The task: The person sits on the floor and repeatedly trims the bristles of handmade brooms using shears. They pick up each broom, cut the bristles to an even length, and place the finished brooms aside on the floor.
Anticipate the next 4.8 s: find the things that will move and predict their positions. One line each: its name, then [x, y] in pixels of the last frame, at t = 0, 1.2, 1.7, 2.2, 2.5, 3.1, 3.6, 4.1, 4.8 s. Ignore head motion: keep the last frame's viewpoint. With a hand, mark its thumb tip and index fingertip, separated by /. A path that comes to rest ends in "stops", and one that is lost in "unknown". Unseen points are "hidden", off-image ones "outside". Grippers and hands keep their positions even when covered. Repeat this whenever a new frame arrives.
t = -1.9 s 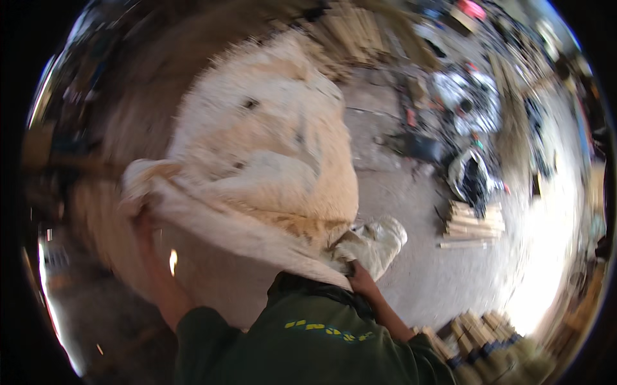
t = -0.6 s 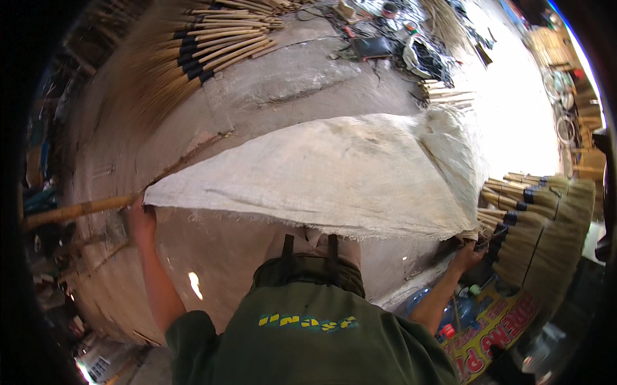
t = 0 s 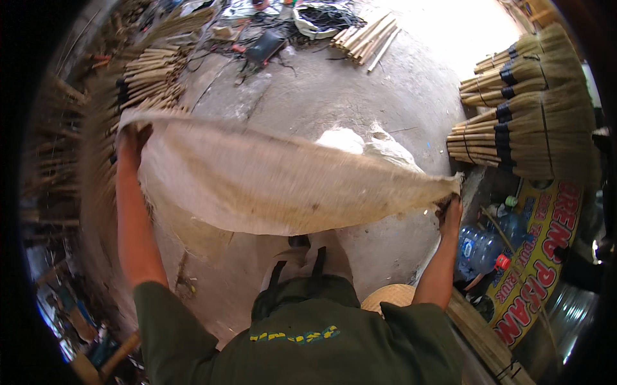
white woven sack sheet: [280, 181] [325, 162] [325, 154] [327, 161] [330, 159] [337, 174] [322, 167] [319, 142] [319, 142]
dark metal shears: [446, 204] [384, 291] [354, 256] [371, 233] [377, 220] [368, 292] [344, 268] [313, 235] [215, 173]
left hand: [130, 117]/[138, 115] [184, 131]/[187, 123] [206, 138]/[209, 131] [221, 118]/[220, 105] [267, 156]/[270, 143] [284, 183]/[290, 170] [258, 205]/[268, 200] [204, 177]/[206, 173] [196, 223]/[200, 228]
right hand: [453, 193]/[449, 190] [373, 292]/[383, 293] [347, 257]/[355, 260] [364, 234]/[372, 239] [371, 226]/[378, 228] [371, 284]/[367, 290] [352, 270]/[351, 279] [305, 239]/[316, 239] [220, 178]/[222, 167]

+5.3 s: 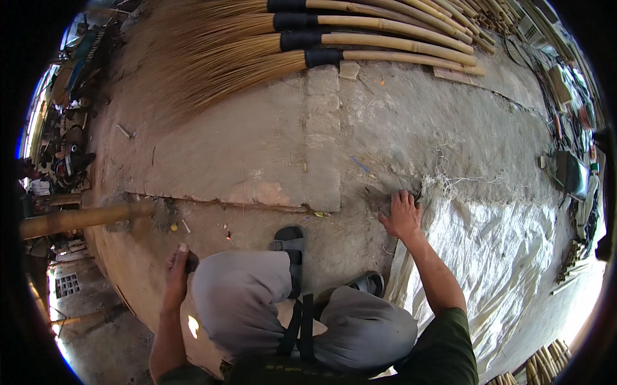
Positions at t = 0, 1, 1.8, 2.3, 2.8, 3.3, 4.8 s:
stick broom with wooden handle and black binding: [262, 24] [262, 24] [276, 22] [207, 16] hidden [415, 272] [279, 238]
left hand: [184, 247]/[192, 262] [203, 366]/[197, 358] [311, 6]/[311, 26] outside unknown
right hand: [381, 213]/[394, 193] [379, 378]/[391, 368] [418, 316]/[420, 314] [400, 342]/[402, 339] [469, 316]/[511, 271] [426, 273]/[433, 249] [410, 245]/[405, 247]

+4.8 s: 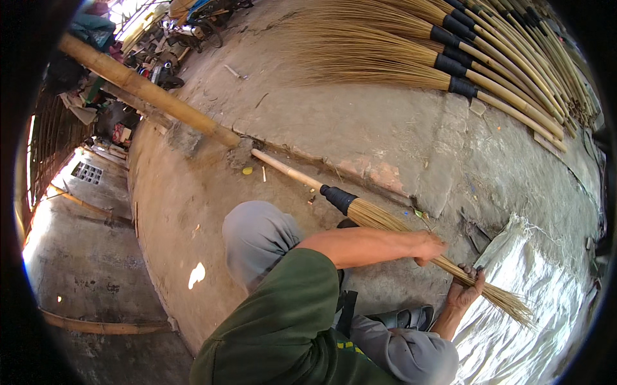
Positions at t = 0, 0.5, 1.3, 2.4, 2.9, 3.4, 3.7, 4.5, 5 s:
dark metal shears: [474, 231] [474, 231] [474, 231] [474, 231] [474, 231] [474, 231] [474, 231] [459, 222] [438, 349]
stick broom with wooden handle and black binding: [376, 218] [380, 218] [380, 224] [385, 225] [412, 243] [444, 238] [411, 231] [499, 277] [415, 254]
left hand: [420, 258]/[436, 246] [414, 266]/[429, 254] [432, 281]/[445, 272] [426, 287]/[443, 274] [475, 306]/[473, 290] [506, 285]/[497, 270] [503, 311]/[493, 289] [508, 314]/[497, 296] [469, 314]/[462, 302]
right hand: [484, 270]/[479, 271] [482, 270]/[475, 274] [480, 280]/[474, 279] [472, 276]/[464, 270] [468, 282]/[465, 264] [446, 290]/[460, 288] [429, 261]/[445, 251] [446, 218]/[454, 206] [431, 345]/[429, 346]

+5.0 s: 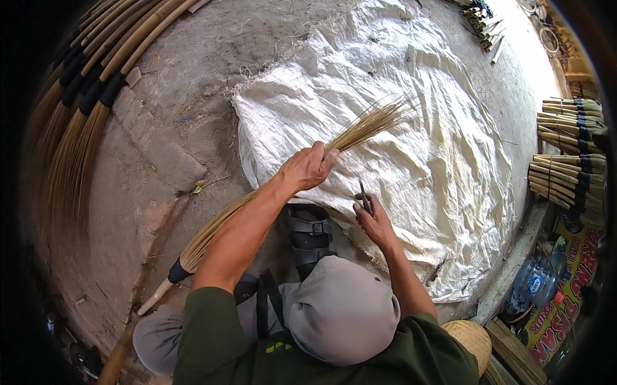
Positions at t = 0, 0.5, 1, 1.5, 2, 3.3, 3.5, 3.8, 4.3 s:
white woven sack sheet: [386, 144] [386, 144] [386, 144] [386, 144] [332, 107] [325, 98] stops
dark metal shears: [365, 199] [350, 178] [369, 200] [340, 70] [323, 26] [380, 219] [380, 206] [384, 203] [356, 175]
stick broom with wooden handle and black binding: [204, 241] [207, 244] [210, 244] [211, 247] [214, 252] [196, 239] [205, 241] [202, 233] [215, 231]
left hand: [333, 155]/[317, 159] [334, 158]/[321, 161] [340, 169]/[330, 171] [339, 172]/[329, 170] [345, 176]/[335, 179] [325, 145]/[313, 143] [337, 145]/[324, 144] [326, 135]/[317, 132] [334, 139]/[322, 135]
right hand: [357, 207]/[360, 205] [345, 181]/[345, 185] [362, 204]/[366, 208] [328, 82]/[339, 77] [317, 28]/[322, 36] [373, 217]/[374, 219] [375, 206]/[376, 209] [377, 200]/[380, 202] [350, 173]/[354, 170]

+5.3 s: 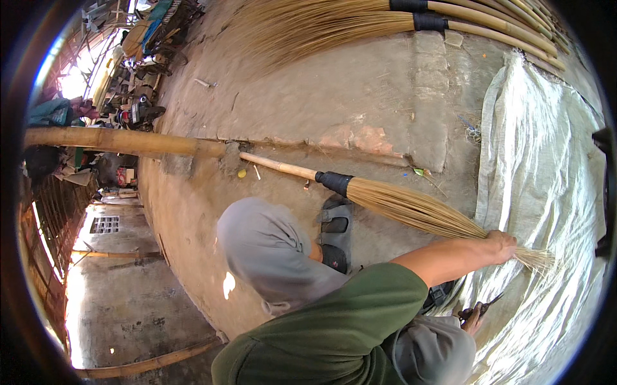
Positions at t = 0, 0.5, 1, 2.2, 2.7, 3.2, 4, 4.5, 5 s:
dark metal shears: [481, 308] [475, 310] [489, 294] [495, 285] [491, 290] stops
stick broom with wooden handle and black binding: [381, 198] [372, 197] [396, 203] stops
left hand: [508, 255]/[507, 244] [509, 256]/[501, 253] [510, 257]/[499, 250] [509, 268]/[496, 258] [505, 267]/[497, 258] [503, 269]/[497, 265] [504, 267]/[497, 265] [502, 271]/[495, 269] [503, 269]/[491, 266]
right hand: [482, 303]/[477, 305] [474, 306]/[474, 303] [484, 296]/[476, 305] [494, 283]/[484, 297] [488, 287]/[480, 298] [488, 283]/[482, 295] [483, 290]/[477, 300] stops

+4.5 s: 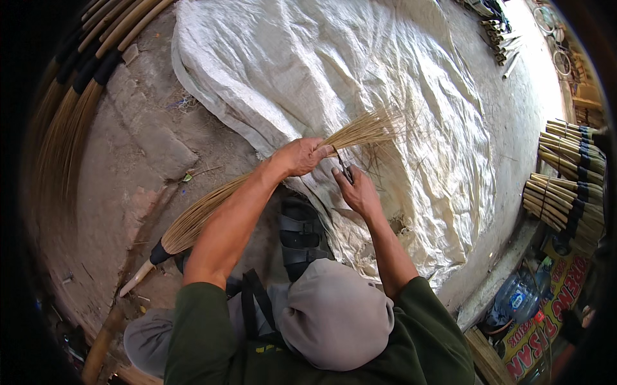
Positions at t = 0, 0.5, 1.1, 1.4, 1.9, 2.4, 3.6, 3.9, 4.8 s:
left hand: [331, 148]/[328, 151] [329, 146]/[322, 154] [331, 154]/[327, 159] [329, 151]/[323, 157] [331, 151]/[323, 162] [330, 145]/[329, 151] [334, 154]/[329, 165] stops

